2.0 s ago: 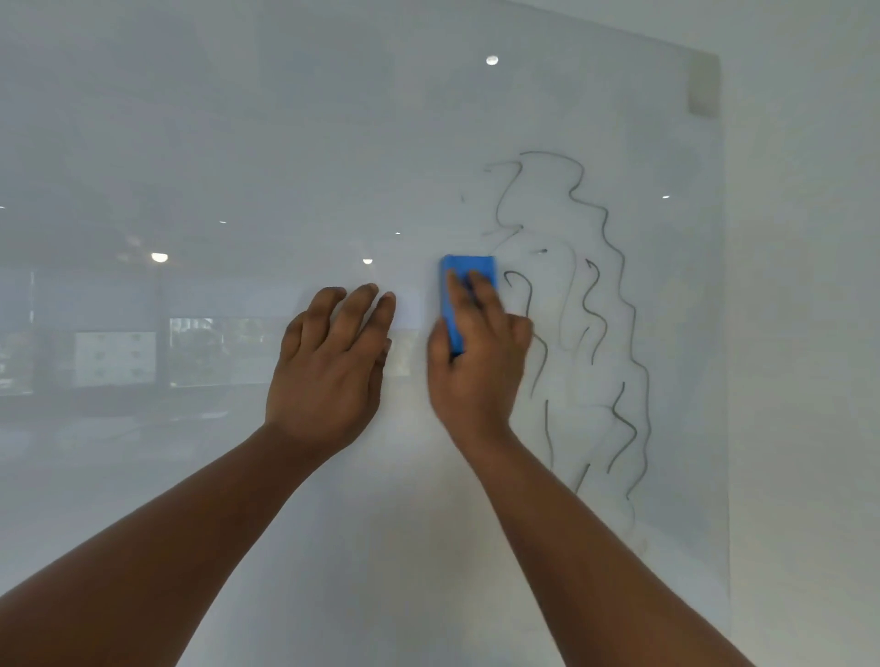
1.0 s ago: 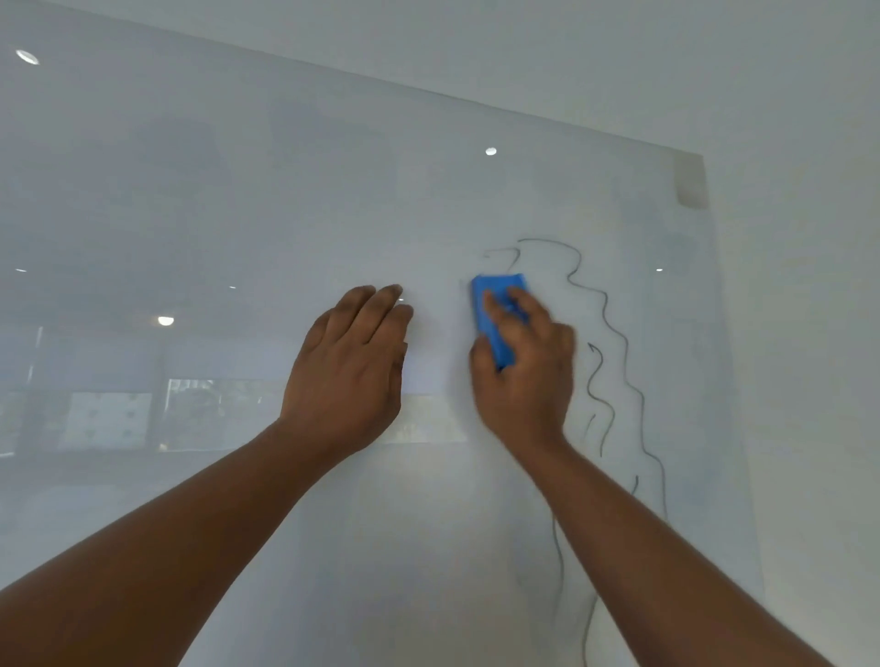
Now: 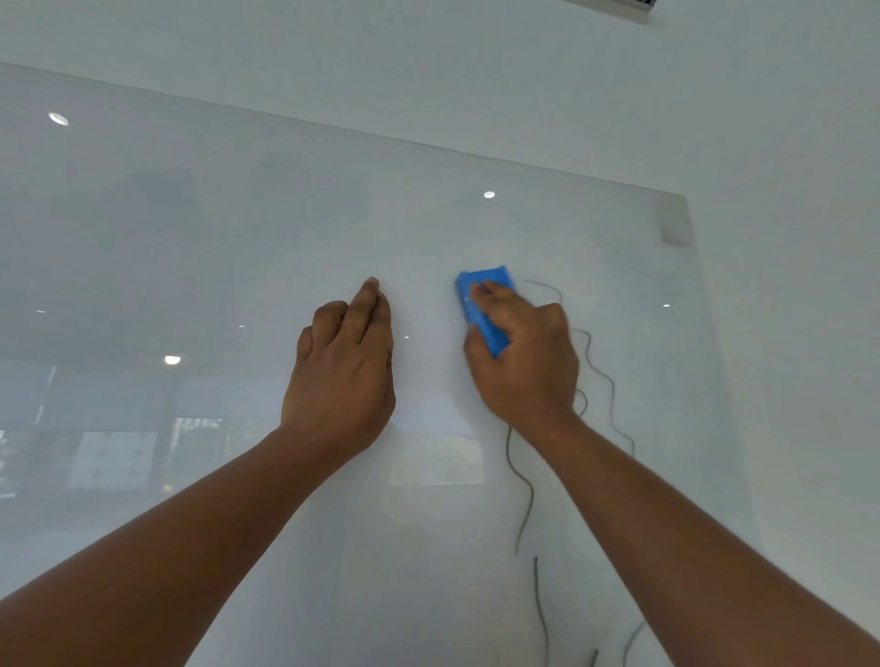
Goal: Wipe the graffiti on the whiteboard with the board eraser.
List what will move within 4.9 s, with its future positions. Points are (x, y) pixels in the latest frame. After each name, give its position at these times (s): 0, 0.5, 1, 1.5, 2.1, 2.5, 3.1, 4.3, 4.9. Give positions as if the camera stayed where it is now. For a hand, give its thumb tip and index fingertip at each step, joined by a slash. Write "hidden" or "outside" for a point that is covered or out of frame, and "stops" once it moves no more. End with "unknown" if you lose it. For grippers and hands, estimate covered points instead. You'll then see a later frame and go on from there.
blue board eraser: (490, 315) (519, 317) (589, 319) (546, 355) (533, 413) (528, 444) (569, 419) (543, 537) (608, 594)
left hand: (368, 354)/(372, 304) (401, 376)/(430, 313) (409, 378)/(432, 320) (409, 383)/(435, 323) (415, 398)/(439, 343) (432, 432)/(455, 382) (431, 464)/(458, 400) (429, 492)/(459, 426) (424, 556)/(458, 488)
right hand: (487, 323)/(494, 280) (507, 327)/(515, 285) (559, 323)/(571, 288) (532, 375)/(530, 334) (516, 427)/(519, 382) (507, 470)/(503, 426) (554, 440)/(562, 396) (526, 552)/(532, 504) (578, 597)/(587, 552)

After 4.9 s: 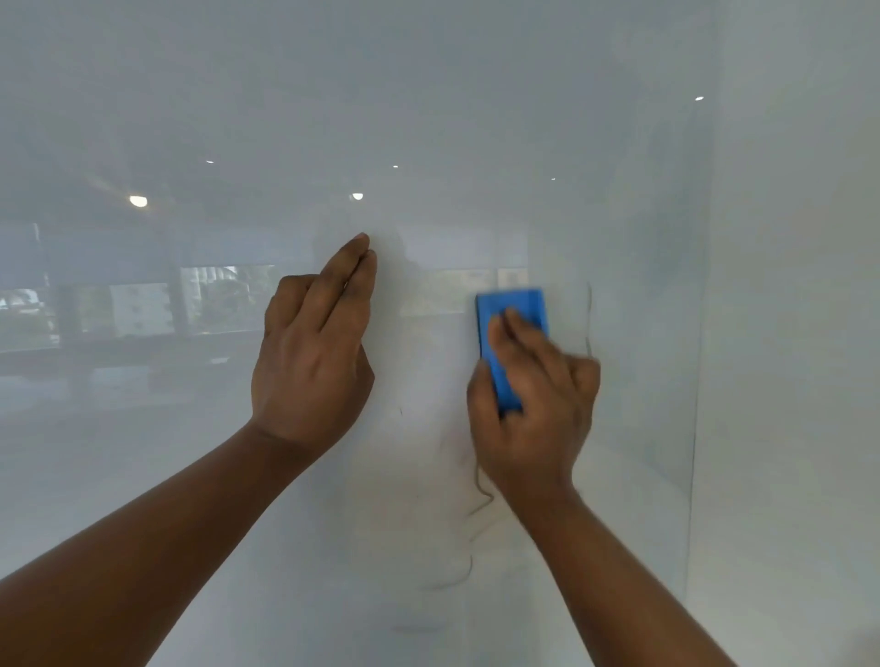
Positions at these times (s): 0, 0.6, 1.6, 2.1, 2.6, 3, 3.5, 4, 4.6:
blue board eraser: (513, 351) (456, 400) (386, 596) (451, 539) (579, 531) (587, 449) (551, 371) (619, 315) (566, 254)
left hand: (317, 326)/(348, 254) (319, 373)/(360, 302) (329, 424)/(367, 369) (337, 430)/(368, 368) (358, 411)/(399, 337) (378, 377)/(423, 298) (392, 347)/(433, 270) (387, 346)/(429, 267) (345, 339)/(381, 263)
right hand: (483, 357)/(494, 313) (436, 408)/(447, 370) (351, 600)/(367, 567) (445, 545)/(473, 513) (565, 517)/(602, 499) (564, 441)/(602, 424) (533, 384)/(567, 352) (586, 320)/(623, 288) (532, 260)/(566, 222)

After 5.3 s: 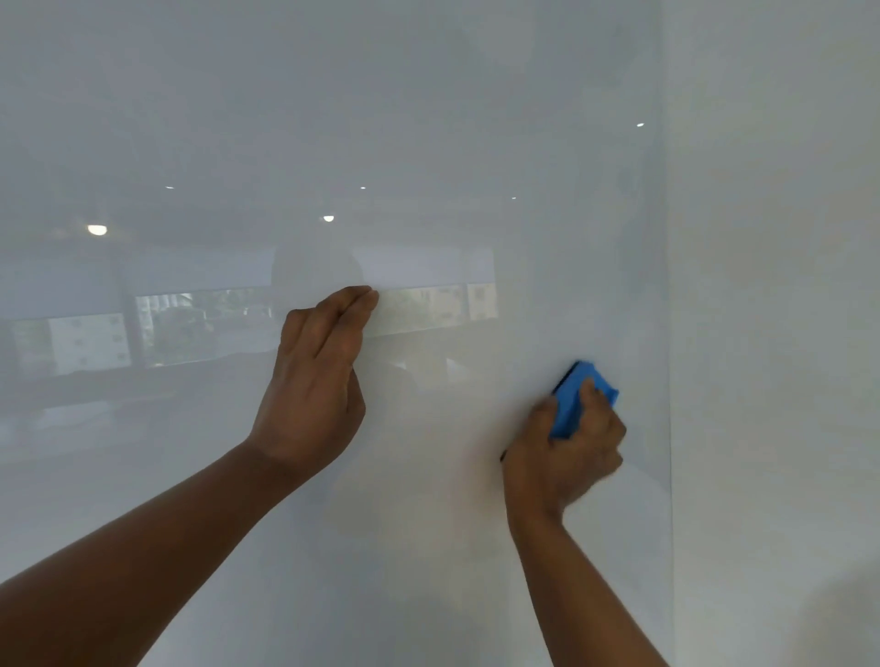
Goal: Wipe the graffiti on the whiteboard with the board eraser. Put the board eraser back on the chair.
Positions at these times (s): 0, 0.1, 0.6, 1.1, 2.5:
blue board eraser: (568, 411) (547, 349) (522, 369) outside outside
left hand: (313, 369)/(351, 298) (299, 380)/(337, 310) (163, 447)/(221, 371) outside outside
right hand: (540, 392)/(572, 370) (520, 347)/(552, 321) (491, 349)/(530, 329) outside outside

